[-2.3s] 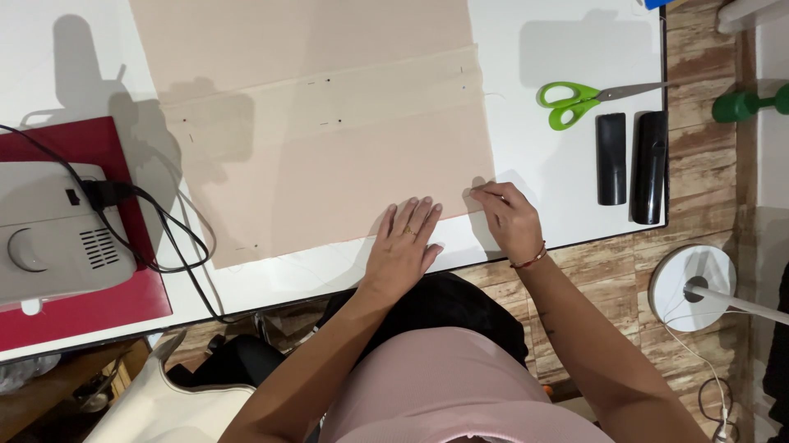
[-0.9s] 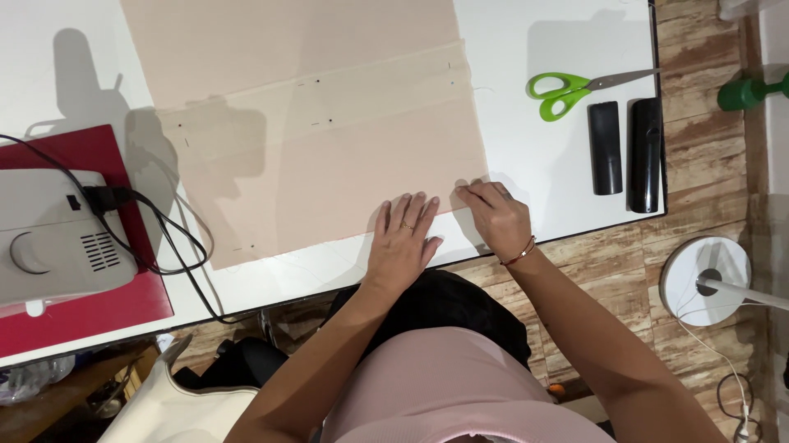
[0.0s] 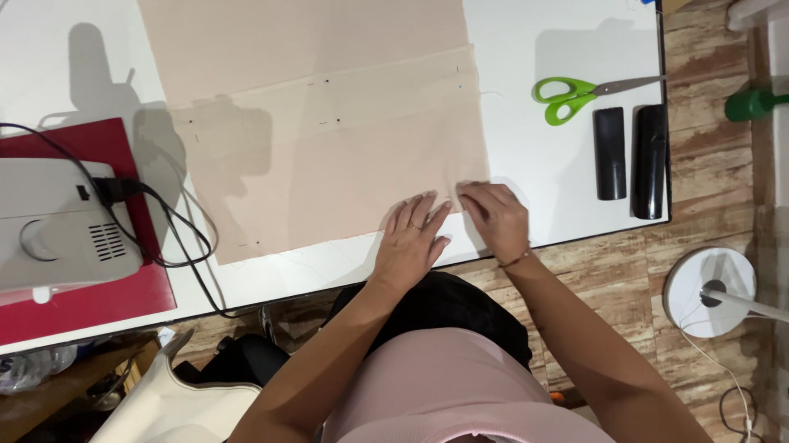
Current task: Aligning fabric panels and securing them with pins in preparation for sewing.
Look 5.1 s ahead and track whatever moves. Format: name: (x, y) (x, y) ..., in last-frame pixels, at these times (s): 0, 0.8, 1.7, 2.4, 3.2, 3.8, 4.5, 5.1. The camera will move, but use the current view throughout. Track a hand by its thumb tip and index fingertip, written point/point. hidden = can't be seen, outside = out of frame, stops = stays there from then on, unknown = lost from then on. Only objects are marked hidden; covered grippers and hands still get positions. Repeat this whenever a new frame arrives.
pinned cream fabric panel: (324, 108) (336, 99) (351, 130) (359, 142) (393, 223) outside outside outside
sewing pin: (455, 188) (442, 255) (442, 255) (442, 255) hidden hidden hidden hidden
left hand: (448, 239)/(449, 204) (269, 250)/(237, 229) (256, 262)/(245, 265) (264, 280)/(268, 282) (177, 393)/(193, 360) outside outside outside
right hand: (459, 195)/(455, 192) (489, 222)/(481, 204) (489, 218)/(497, 216) (499, 215)/(501, 217) (644, 81)/(599, 51) outside outside outside

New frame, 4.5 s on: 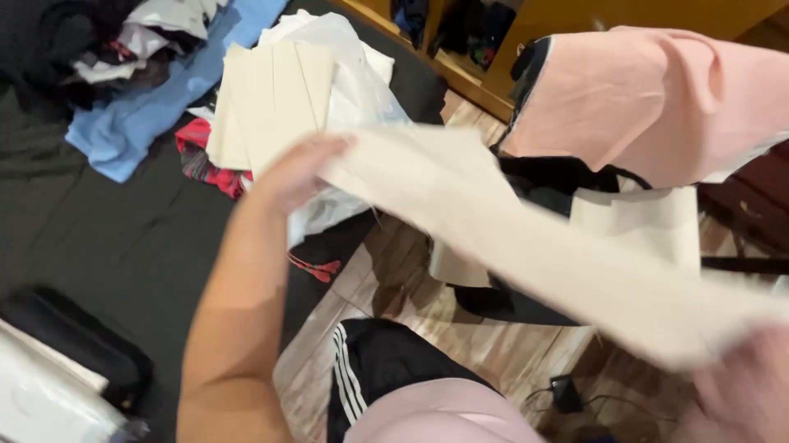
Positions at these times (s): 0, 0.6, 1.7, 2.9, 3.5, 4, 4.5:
pinned cream fabric panel: (530, 240) (341, 37) (268, 177) stops
pink fabric square: (647, 105) (647, 105) (647, 105) (647, 105) (647, 105) (647, 105) (623, 114)
left hand: (355, 152)/(360, 152) outside (165, 252)/(185, 256) (243, 263)/(247, 265) (368, 244)/(369, 231) (530, 132)/(529, 111) (523, 134)/(513, 127)
right hand: (452, 188)/(450, 179) (447, 28)/(445, 27) (314, 157)/(312, 156) (397, 210)/(386, 210) (518, 339)/(513, 331) (681, 343)/(691, 334) (691, 161)/(698, 163)

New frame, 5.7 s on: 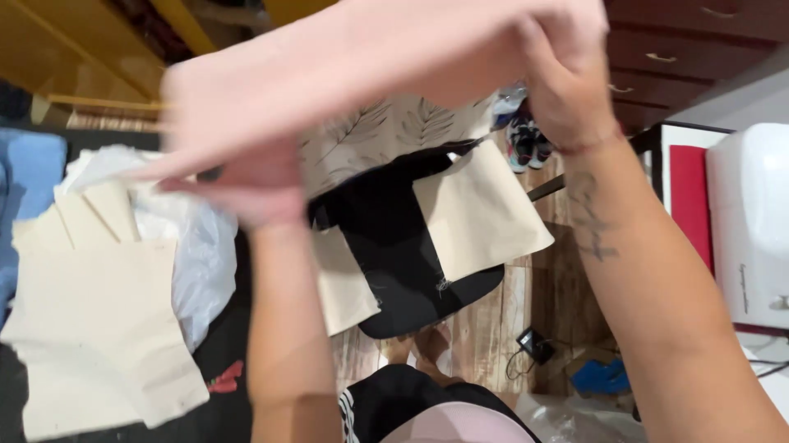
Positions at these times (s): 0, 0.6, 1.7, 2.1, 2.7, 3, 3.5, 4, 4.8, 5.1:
pink fabric square: (370, 68) (590, 380) outside outside outside stops
smaller cream fabric panel: (345, 281) (345, 281) (345, 281) (345, 281) (345, 281) (345, 281) (345, 281) (345, 281) (327, 272) (327, 266)
left hand: (181, 168)/(203, 97) (432, 300)/(444, 253) outside outside outside outside outside (512, 355)/(518, 328) (356, 320)/(354, 319) (350, 310)/(350, 308)

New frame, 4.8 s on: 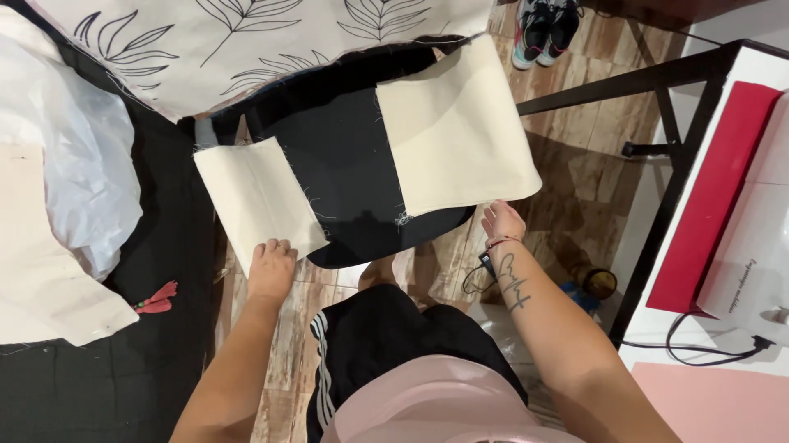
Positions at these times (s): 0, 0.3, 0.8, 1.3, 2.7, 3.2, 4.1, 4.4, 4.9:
larger cream fabric panel: (456, 133) (454, 130) (451, 133) (546, 193) outside outside outside outside outside
smaller cream fabric panel: (259, 203) (255, 198) (259, 207) (322, 197) stops
left hand: (294, 260)/(293, 258) (286, 252)/(287, 248) (214, 251)/(214, 248) (404, 194)/(401, 171) outside outside (788, 391)/(781, 388) outside/(785, 382) (788, 384)/(775, 371)
right hand: (492, 203)/(500, 200) (490, 199)/(490, 199) (491, 183)/(491, 194) (601, 237)/(613, 200) outside outside outside outside outside

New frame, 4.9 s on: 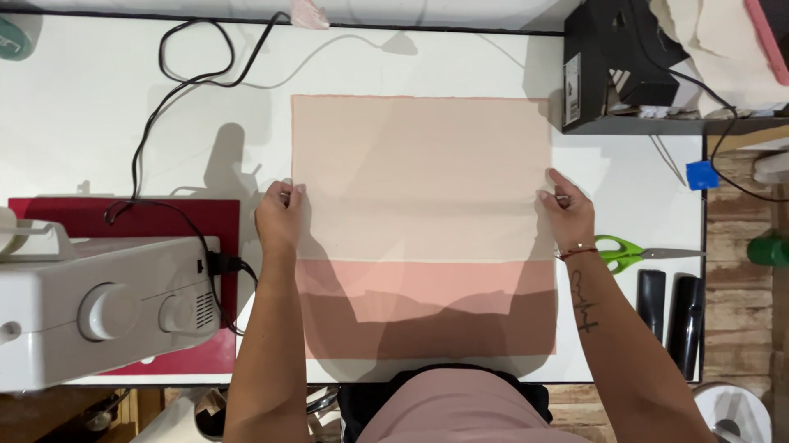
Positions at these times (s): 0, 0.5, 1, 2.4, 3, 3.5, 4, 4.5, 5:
larger cream fabric panel: (422, 180) (424, 176) (424, 174) (420, 182) (422, 178) (415, 165) stops
left hand: (301, 188)/(296, 195) (297, 188)/(294, 192) (294, 188)/(292, 192) (303, 263)/(289, 255) (349, 293)/(320, 264) (357, 293)/(325, 263) (372, 292)/(344, 259) (357, 429)/(347, 408) outside
right hand: (542, 195)/(552, 174) (540, 192)/(551, 183) (537, 185)/(548, 186) (548, 252)/(566, 241) (544, 258)/(564, 246) (542, 259)/(556, 250) (462, 268)/(466, 233) (462, 260)/(462, 233) outside/(291, 438)

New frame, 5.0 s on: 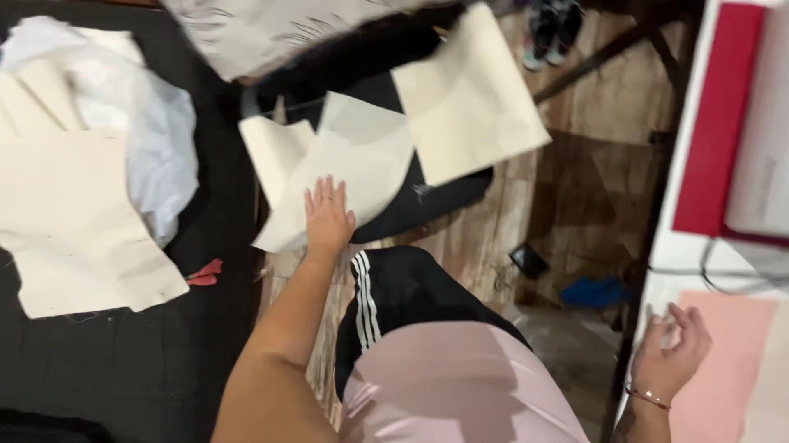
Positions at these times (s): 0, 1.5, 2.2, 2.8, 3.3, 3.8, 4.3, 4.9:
smaller cream fabric panel: (345, 166) (726, 256) outside outside outside outside outside outside
left hand: (351, 215)/(344, 182) (554, 251)/(550, 250) outside outside outside outside (762, 304)/outside (722, 285)/(749, 286)
right hand: (658, 317)/(671, 307) (685, 328)/(707, 308) outside outside outside outside outside outside

